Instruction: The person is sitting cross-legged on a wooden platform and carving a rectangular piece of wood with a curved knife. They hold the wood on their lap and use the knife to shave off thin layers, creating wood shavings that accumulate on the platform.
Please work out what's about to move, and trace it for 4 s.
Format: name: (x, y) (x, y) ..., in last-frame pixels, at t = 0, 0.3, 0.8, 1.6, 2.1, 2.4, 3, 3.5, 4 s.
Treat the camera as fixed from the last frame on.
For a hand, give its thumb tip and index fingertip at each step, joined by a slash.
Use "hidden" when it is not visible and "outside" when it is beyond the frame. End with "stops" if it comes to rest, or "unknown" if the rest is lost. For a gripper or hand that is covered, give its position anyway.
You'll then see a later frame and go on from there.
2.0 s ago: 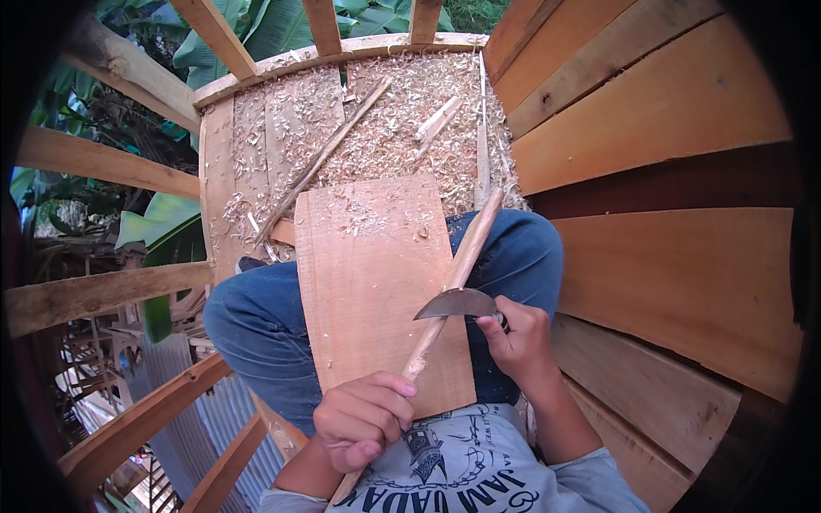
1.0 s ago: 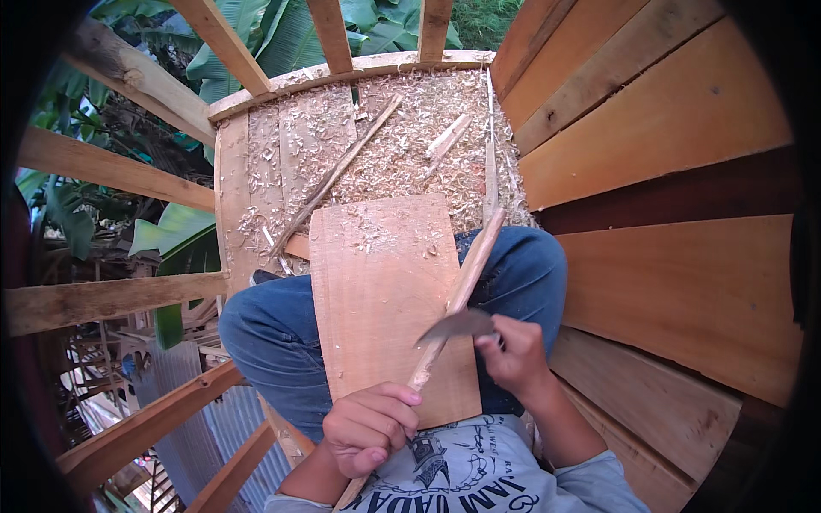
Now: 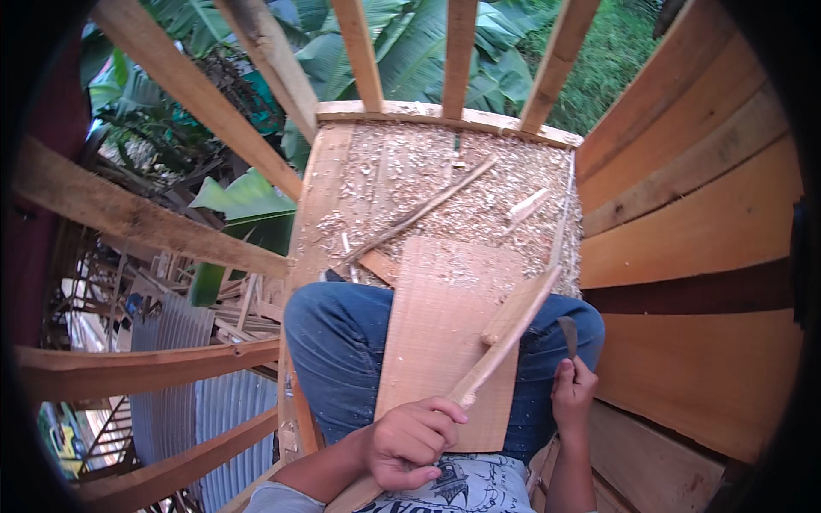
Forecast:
curved knife with dark handle: (570, 340) (531, 357) (518, 395) (542, 368) (527, 382) (553, 360) (574, 337) (524, 372) (525, 364)
long carved wood piece with wide end: (477, 374) (475, 383) (492, 384) (484, 387) (481, 390) (492, 382) stops
left hand: (441, 468)/(411, 465) (450, 467)/(424, 464) (461, 479)/(436, 473) (456, 473)/(430, 469) (455, 471)/(427, 468) (463, 469)/(436, 464) (447, 470)/(425, 464) stops
right hand: (561, 359)/(560, 378) (530, 373)/(541, 386) (525, 413)/(550, 422) (550, 381)/(577, 401) (529, 401)/(563, 415) (557, 376)/(586, 398) (574, 360)/(596, 383) (530, 387)/(564, 398) (532, 387)/(560, 401)

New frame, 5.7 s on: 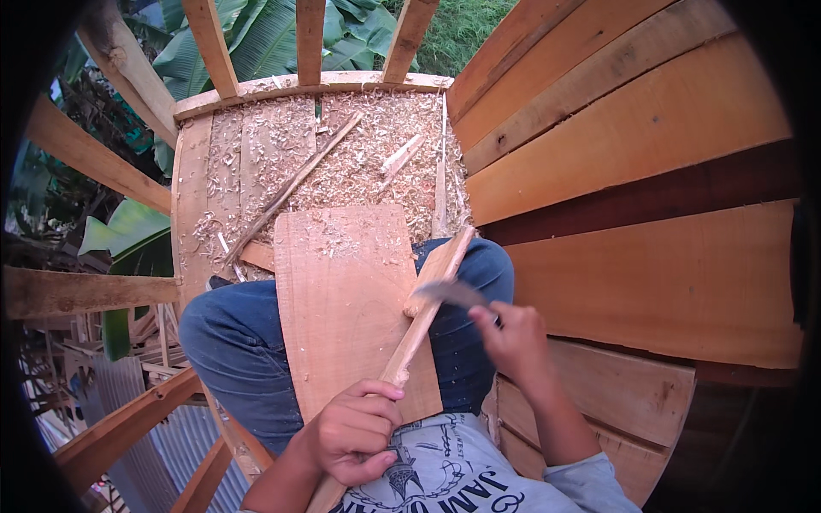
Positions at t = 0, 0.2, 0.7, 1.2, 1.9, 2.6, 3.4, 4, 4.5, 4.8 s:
curved knife with dark handle: (462, 296) (438, 322) (460, 273) (425, 336) (435, 290) (382, 363) (371, 373) (373, 366) (405, 307) (410, 286)
long carved wood piece with wide end: (403, 357) (402, 355) (403, 353) (402, 358) (400, 346) (383, 344) (378, 347) (384, 344) (375, 349) (375, 344)
left hand: (394, 452)/(368, 453) (392, 452)/(366, 454) (394, 452)/(371, 455) (393, 452)/(367, 455) (388, 455)/(360, 456) (355, 448)/(355, 378) (357, 450)/(352, 373) (362, 449)/(356, 373) (366, 442)/(355, 371) (365, 440)/(354, 370)
right hand: (468, 310)/(491, 324) (450, 341)/(473, 344) (466, 287)/(484, 300) (437, 346)/(460, 337) (444, 309)/(452, 313) (396, 375)/(413, 367) (391, 381)/(397, 370) (396, 369)/(403, 360) (408, 331)/(409, 333) (408, 323)/(409, 326)

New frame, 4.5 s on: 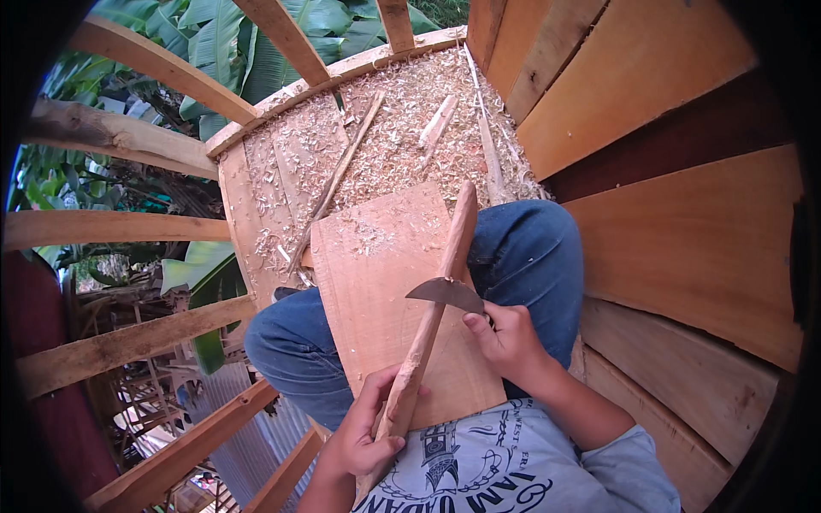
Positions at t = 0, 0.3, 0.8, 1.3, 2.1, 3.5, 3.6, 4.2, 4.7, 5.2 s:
curved knife with dark handle: (454, 294) (456, 271) (429, 356) (481, 285) (484, 284) (436, 357) (445, 336) (446, 313) (444, 312) (441, 351)
long carved wood piece with wide end: (421, 345) (420, 340) (430, 334) (427, 344) (437, 349) (439, 333) (437, 327) (427, 345) (424, 346) (434, 330)
right hand: (457, 321)/(465, 320) (456, 313)/(463, 312) (443, 365)/(461, 360) (487, 312)/(502, 321) (489, 308)/(498, 316) (451, 356)/(463, 347) (451, 357)/(462, 348) (455, 329)/(462, 321) (447, 342)/(455, 332) (449, 358)/(459, 352)

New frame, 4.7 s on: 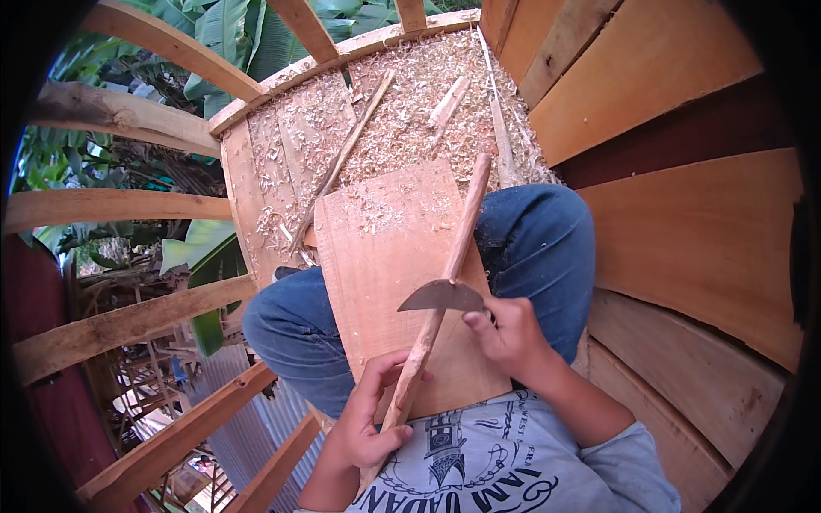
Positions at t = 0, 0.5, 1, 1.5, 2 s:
curved knife with dark handle: (450, 296) (446, 337) (522, 236) (509, 273) (457, 337)
long carved wood piece with wide end: (428, 331) (441, 314) (443, 330) (445, 331) (435, 320)
right hand: (453, 327)/(461, 318) (454, 344)/(464, 338) (506, 272)/(515, 296) (498, 302)/(529, 307) (452, 352)/(489, 347)

